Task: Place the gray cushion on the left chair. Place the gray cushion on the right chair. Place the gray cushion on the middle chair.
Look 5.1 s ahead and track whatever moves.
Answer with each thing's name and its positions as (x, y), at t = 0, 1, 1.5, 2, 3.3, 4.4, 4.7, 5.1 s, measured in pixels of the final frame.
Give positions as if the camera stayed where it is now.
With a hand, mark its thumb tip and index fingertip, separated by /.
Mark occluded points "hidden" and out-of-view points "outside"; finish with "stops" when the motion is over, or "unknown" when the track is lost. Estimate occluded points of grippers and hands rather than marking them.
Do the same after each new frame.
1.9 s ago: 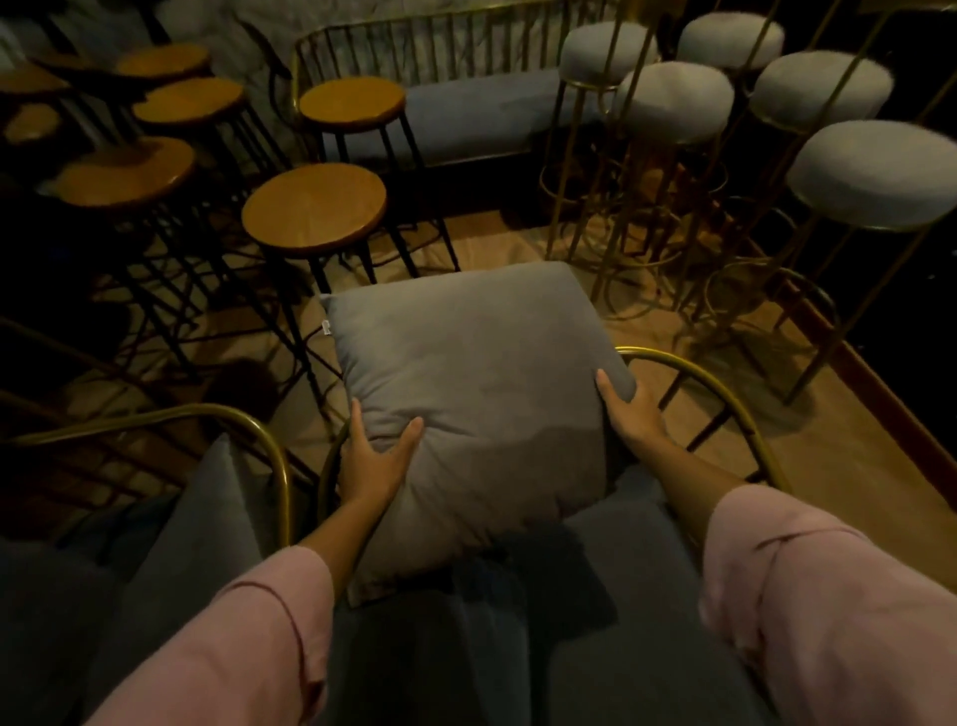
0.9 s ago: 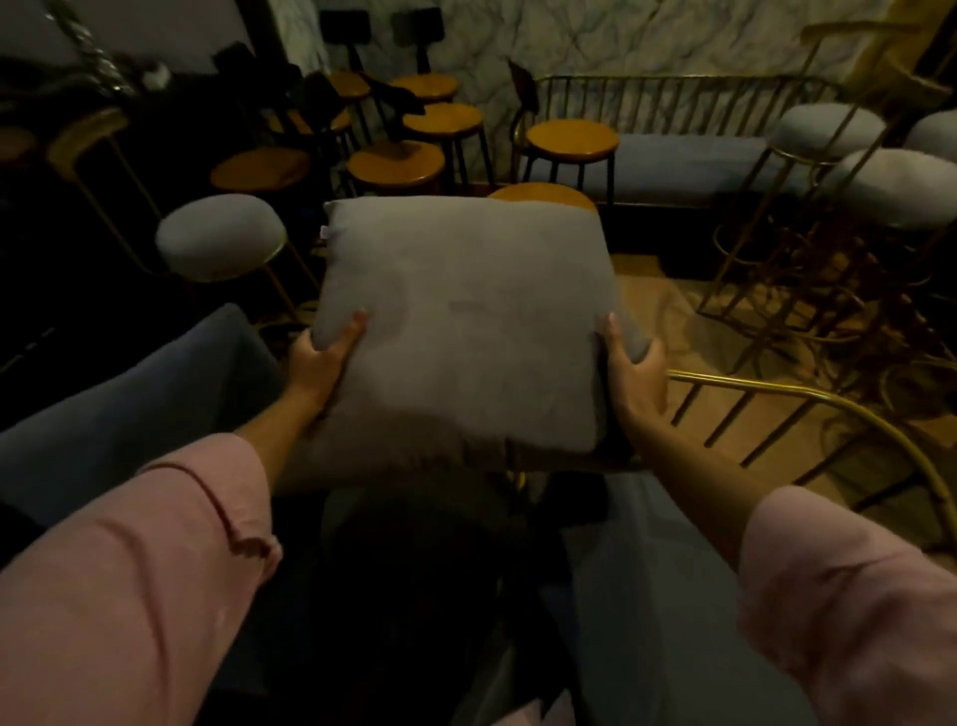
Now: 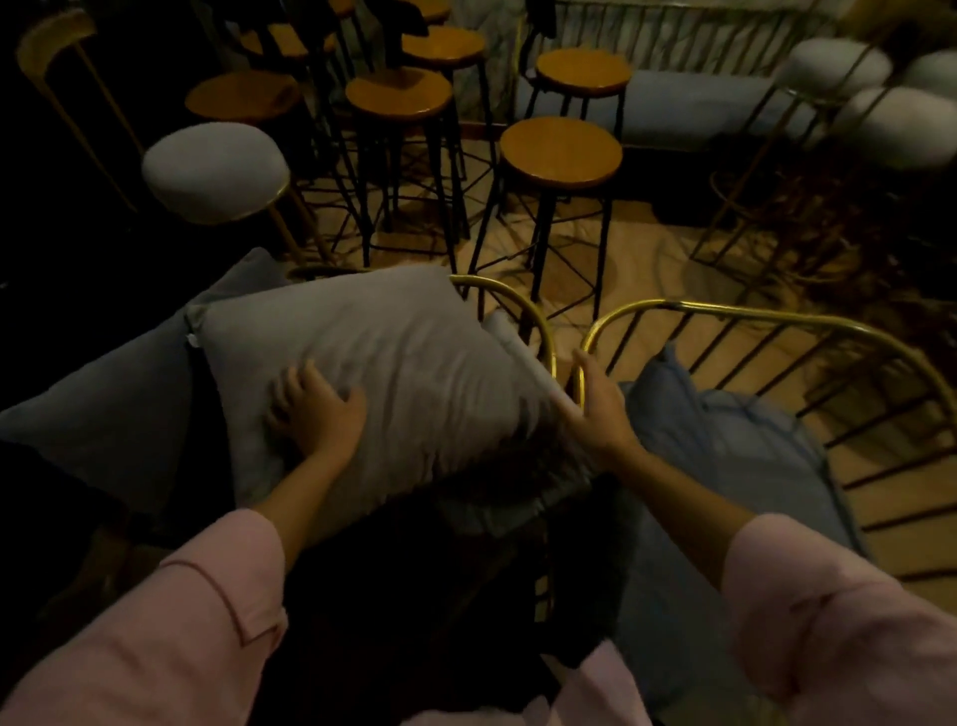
gray square cushion: (366, 389) (484, 381) (484, 381) (484, 381) (484, 381) (349, 405) (386, 391) (549, 296)
blue-gray square cushion: (643, 501) (606, 521) (604, 528) (710, 523) (685, 534) (684, 543) stops
left hand: (343, 391)/(304, 370) (696, 485)/(648, 423) (702, 471)/(657, 418) (751, 494)/(683, 447) (687, 540)/(638, 508) (262, 356)/(231, 385) (257, 341)/(255, 375) (465, 164)/(440, 200)
right hand: (541, 392)/(566, 351) (731, 557)/(706, 593) (753, 556)/(700, 562) (889, 533)/(883, 530) (807, 543)/(823, 546) (443, 319)/(467, 335) (494, 296)/(490, 313) (724, 257)/(685, 278)

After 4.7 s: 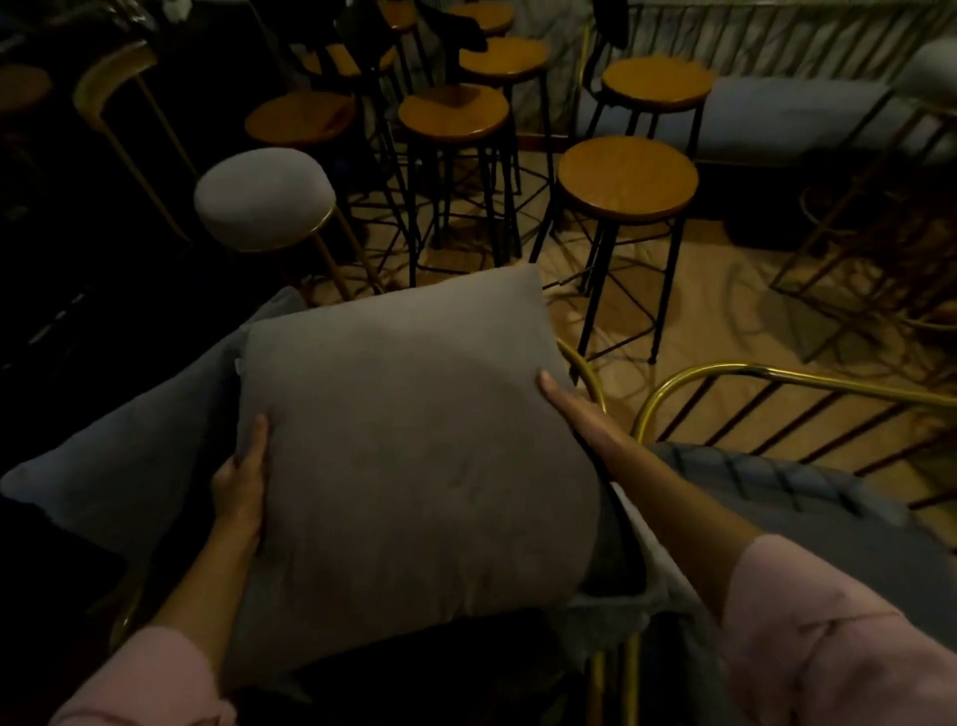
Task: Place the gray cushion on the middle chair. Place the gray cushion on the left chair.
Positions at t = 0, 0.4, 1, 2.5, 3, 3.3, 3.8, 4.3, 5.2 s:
gray square cushion: (411, 464) (640, 375) outside (936, 396) stops
gray square cushion: (628, 576) (628, 576) (628, 576) (628, 576) (509, 536) (512, 541) (532, 573) (798, 606) (793, 609)
left hand: (266, 417)/(269, 443) (510, 240)/(480, 268) (890, 328)/(801, 331) (490, 595)/(452, 592) (415, 571)/(420, 599) (423, 568)/(439, 584) (413, 627)/(403, 639) (694, 691)/(637, 674) (816, 669)/(726, 614)
right hand: (540, 379)/(534, 389) (859, 359)/(790, 365) outside (652, 511)/(655, 483) (538, 493)/(604, 452) (547, 491)/(602, 467) (657, 547)/(689, 525) outside outside

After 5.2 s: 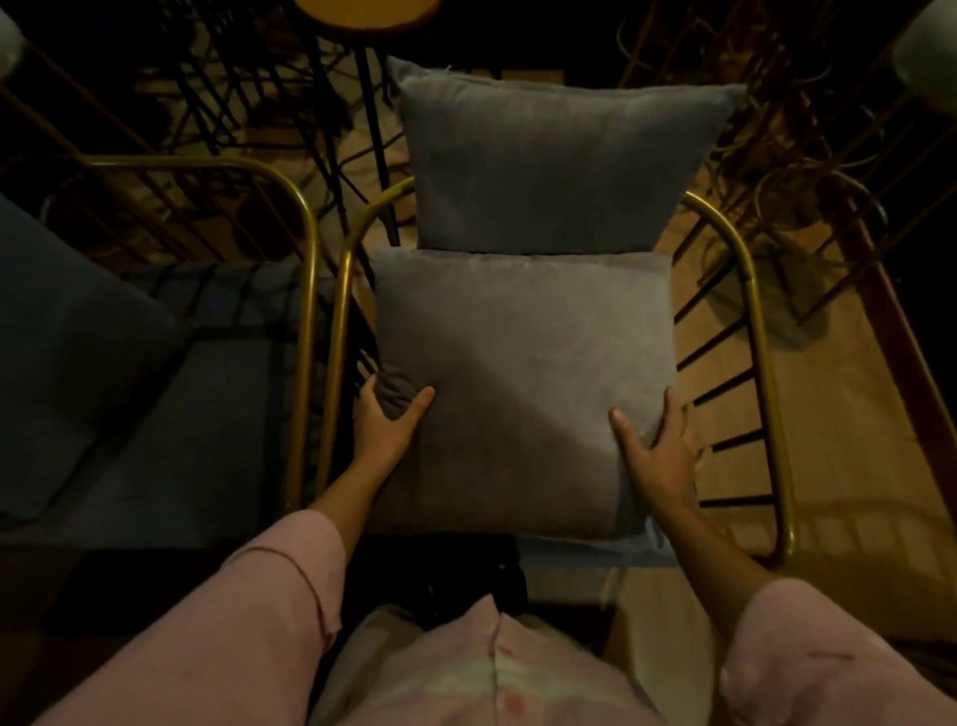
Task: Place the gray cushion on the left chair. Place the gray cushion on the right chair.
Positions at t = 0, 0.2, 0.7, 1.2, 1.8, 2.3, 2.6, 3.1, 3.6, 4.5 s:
gray square cushion: (520, 389) (530, 347) (530, 347) (530, 347) (530, 347) (530, 347) (530, 347) (530, 347) (530, 347) (513, 395)
blue-gray square cushion: (67, 359) (67, 359) (67, 359) (67, 359) (21, 347) (54, 358) (161, 407) (165, 415) (138, 412) (138, 412)
left hand: (429, 392)/(381, 374) (366, 389)/(324, 372) outside outside outside outside outside (34, 428)/outside (256, 402)/(234, 378) (353, 276)/(347, 312)
right hand: (619, 409)/(667, 389) (567, 354)/(608, 329) (213, 315)/(253, 274) (80, 382)/(154, 358) (50, 359)/(91, 397) (46, 337)/(153, 345) (121, 366)/(220, 361) (149, 397)/(241, 367) (379, 366)/(436, 341) (621, 341)/(621, 361)

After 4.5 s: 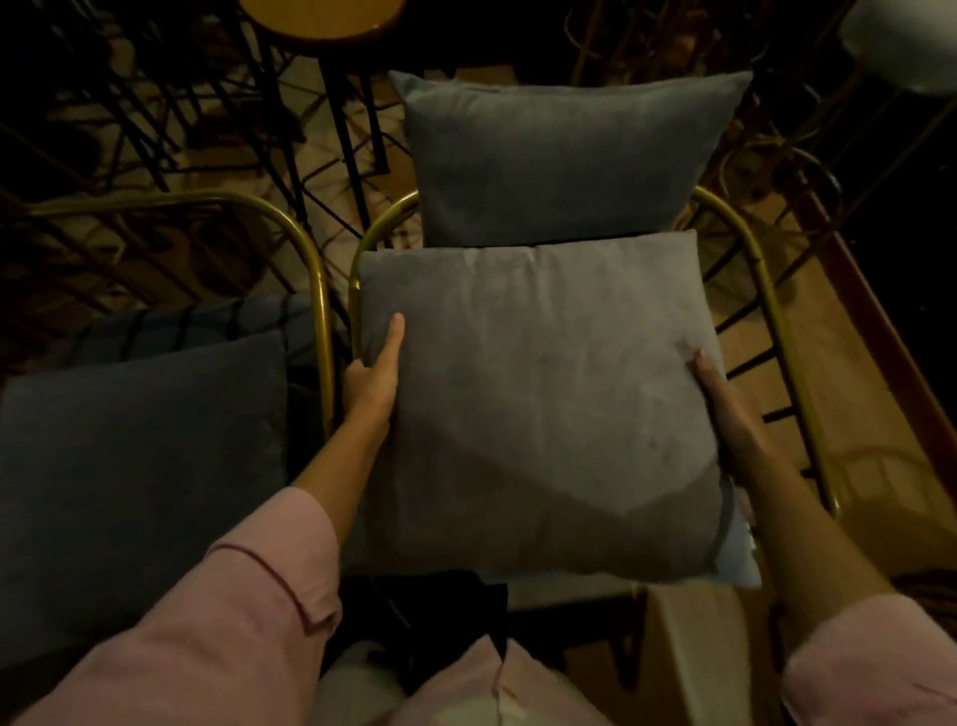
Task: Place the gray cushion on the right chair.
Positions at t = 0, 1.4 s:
gray square cushion: (538, 404) (192, 271)
left hand: (396, 313)/(375, 348) outside
right hand: (692, 349)/(671, 364) (139, 201)/(205, 209)

